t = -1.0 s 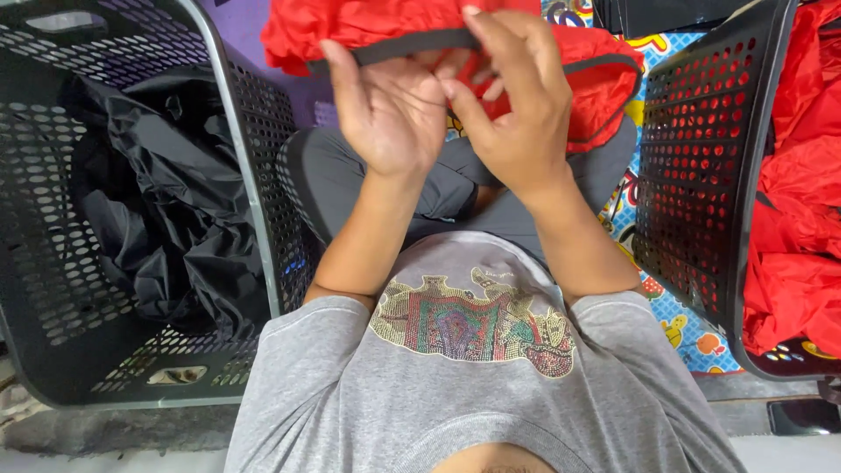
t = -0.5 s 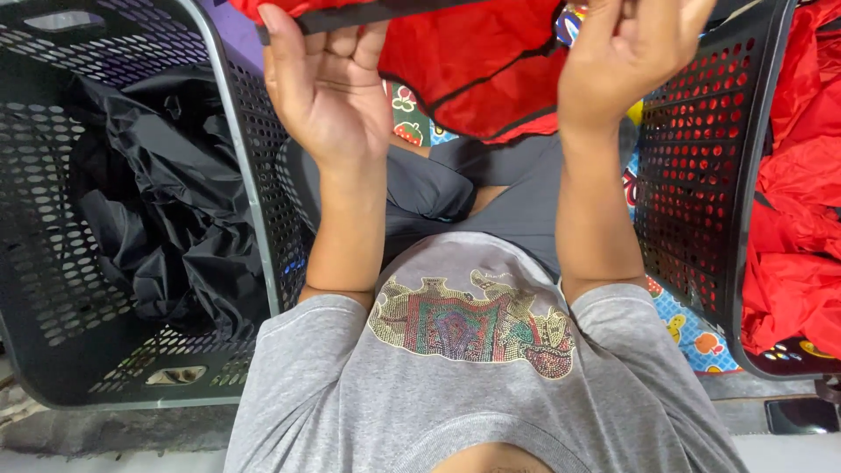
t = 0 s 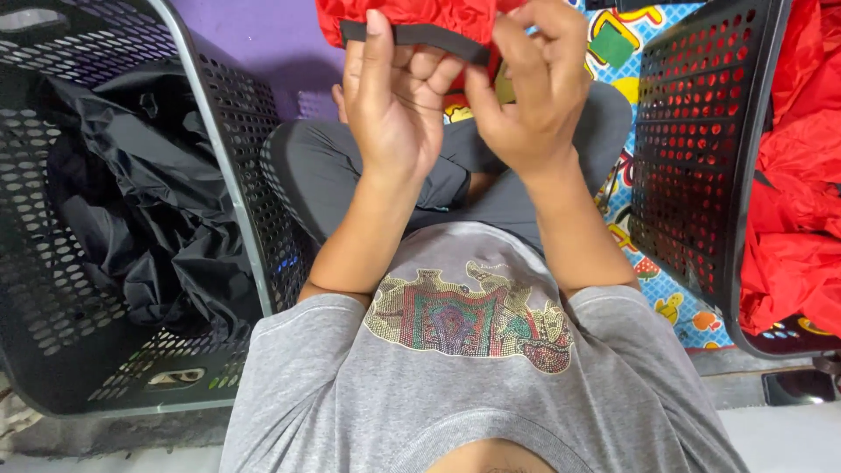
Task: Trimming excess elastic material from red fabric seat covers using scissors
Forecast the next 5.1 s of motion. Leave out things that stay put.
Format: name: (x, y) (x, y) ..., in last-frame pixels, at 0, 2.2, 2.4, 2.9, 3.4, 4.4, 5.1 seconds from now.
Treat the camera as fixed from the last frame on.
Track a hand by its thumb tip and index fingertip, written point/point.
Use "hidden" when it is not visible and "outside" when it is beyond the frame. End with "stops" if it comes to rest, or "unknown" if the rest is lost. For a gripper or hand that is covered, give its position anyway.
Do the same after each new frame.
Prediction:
red fabric seat cover with black elastic trim: (423, 24) (479, 57) (461, 59) (469, 63) (468, 55) (502, 64) (533, 38)
left hand: (364, 29)/(389, 10) (413, 27)/(413, 9) (382, 3)/(384, 17) (475, 40)/(435, 65) (343, 30)/(341, 32) (404, 20)/(396, 35) outside/(400, 5)
right hand: (485, 60)/(498, 17) (611, 13)/(628, 7) (575, 25)/(583, 27) (515, 27)/(510, 1) (643, 0)/(646, 11) outside/(672, 0) (708, 4)/(690, 39)

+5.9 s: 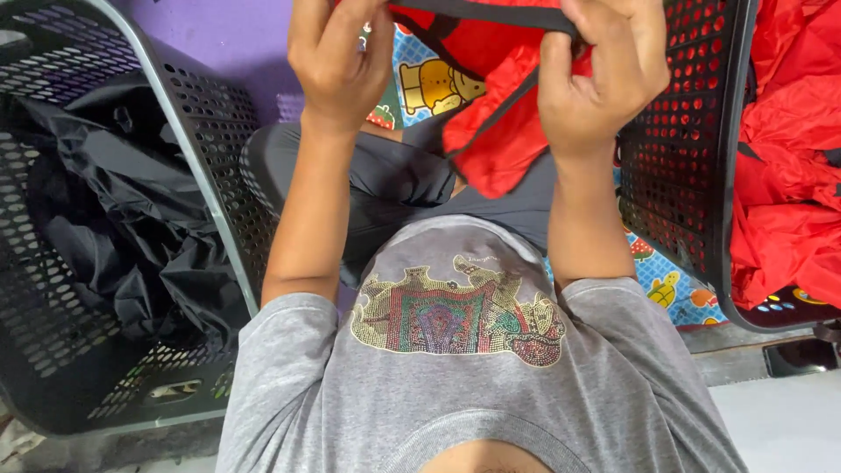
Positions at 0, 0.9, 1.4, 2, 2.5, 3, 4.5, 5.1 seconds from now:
red fabric seat cover with black elastic trim: (493, 72) (464, 64) (459, 51) (497, 73) (471, 71) (476, 74) (359, 30) (371, 35)
pink-handled scissors: hidden hidden hidden hidden (586, 199) (582, 212) (477, 101) (481, 99)
left hand: (379, 4)/outside (418, 33)/(422, 14) (440, 50)/(443, 41) (411, 35)/(417, 16) (381, 21)/outside (394, 22)/outside (396, 58)/(362, 43) (401, 63)/(378, 56)
right hand: (562, 21)/outside (518, 19)/outside (449, 43)/(451, 40) (632, 88)/(634, 70) (569, 212)/(590, 198) (570, 228)/(584, 219) (481, 158)/(508, 130) (493, 152)/(511, 136)

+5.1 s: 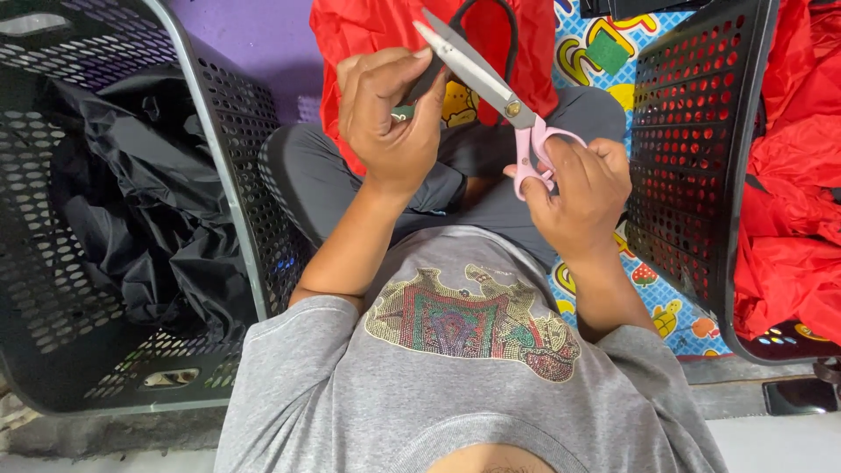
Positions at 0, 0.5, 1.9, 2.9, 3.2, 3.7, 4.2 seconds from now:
red fabric seat cover with black elastic trim: (420, 39) (423, 33) (447, 37) (444, 30) (459, 30) (459, 54) (431, 42)
pink-handled scissors: (513, 110) (514, 119) (510, 107) (571, 37) (568, 40) (557, 46) (578, 69)
left hand: (444, 68)/(426, 60) (444, 68)/(423, 63) (440, 79)/(410, 62) (448, 99)/(451, 101) (405, 81)/(408, 75) (444, 74)/(419, 29) (434, 63)/(398, 30)
right hand: (518, 162)/(539, 148) (505, 176)/(539, 144) (504, 166)/(533, 145) (513, 92)/(570, 54) (510, 92)/(554, 55) (502, 86)/(548, 51) (518, 113)/(561, 89)

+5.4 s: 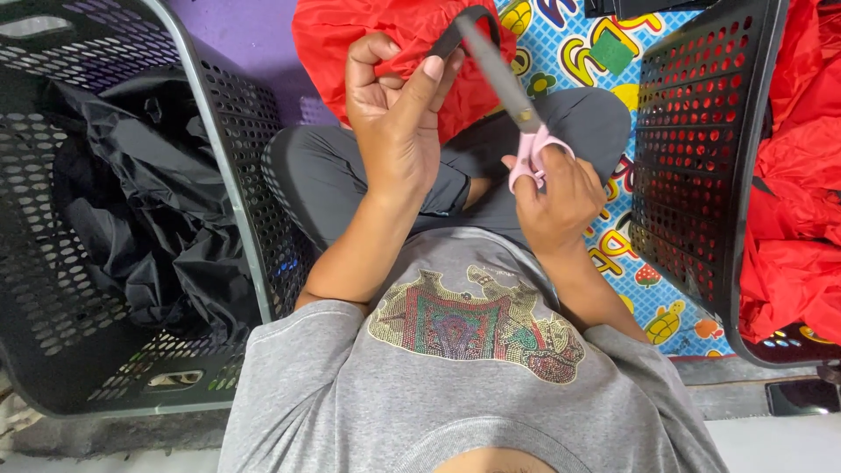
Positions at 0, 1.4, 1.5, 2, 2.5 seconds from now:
red fabric seat cover with black elastic trim: (401, 46) (403, 49) (404, 50) (415, 51) (422, 62)
pink-handled scissors: (526, 118) (563, 119) (557, 120) (647, 124) (617, 192)
left hand: (433, 72)/(392, 53) (440, 80)/(388, 60) (437, 75)/(387, 61) (438, 78)/(386, 60) (445, 78)/(407, 23)
right hand: (518, 155)/(539, 156) (536, 167)/(561, 148) (521, 171)/(561, 146) (609, 172)/(635, 165) (607, 206)/(611, 206)

